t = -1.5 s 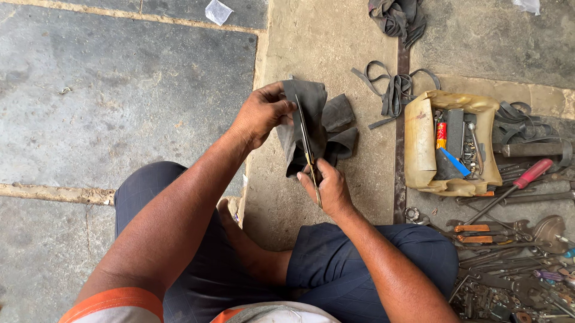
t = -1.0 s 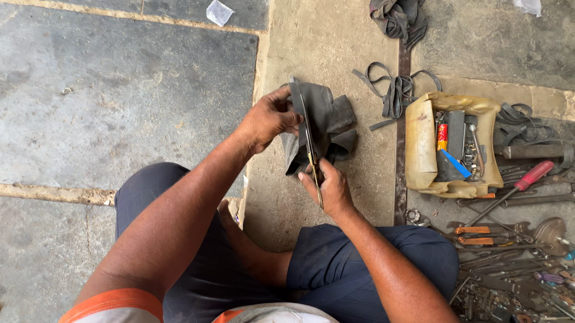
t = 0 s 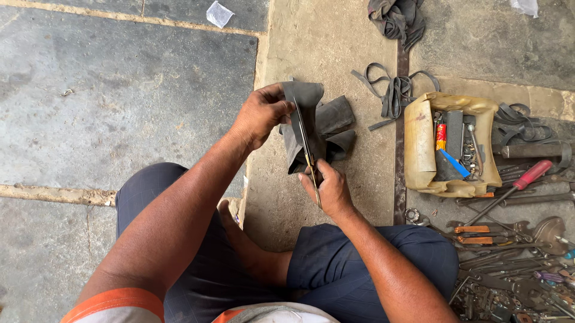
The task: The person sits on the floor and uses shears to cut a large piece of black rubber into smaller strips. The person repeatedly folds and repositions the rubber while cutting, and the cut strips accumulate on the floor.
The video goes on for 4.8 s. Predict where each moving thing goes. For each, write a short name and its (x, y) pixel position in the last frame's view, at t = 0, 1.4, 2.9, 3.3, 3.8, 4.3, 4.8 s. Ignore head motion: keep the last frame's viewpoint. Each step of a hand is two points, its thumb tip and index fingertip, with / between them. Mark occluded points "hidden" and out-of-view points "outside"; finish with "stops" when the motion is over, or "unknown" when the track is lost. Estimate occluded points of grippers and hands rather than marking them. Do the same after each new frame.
left hand: (293, 107)/(299, 92) (293, 105)/(299, 89) (294, 112)/(300, 88) (296, 120)/(297, 85) (295, 118)/(299, 91) (292, 109)/(296, 86) (298, 119)/(297, 86)

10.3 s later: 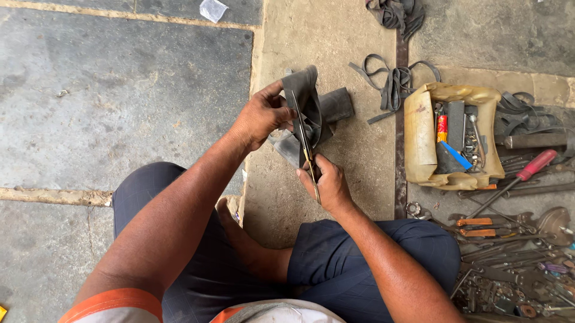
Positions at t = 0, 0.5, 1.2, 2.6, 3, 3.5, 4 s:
left hand: (294, 115)/(295, 84) (297, 117)/(298, 84) (294, 113)/(296, 82) (297, 119)/(292, 79) (294, 106)/(294, 79) (289, 101)/(288, 77) (289, 101)/(286, 72)

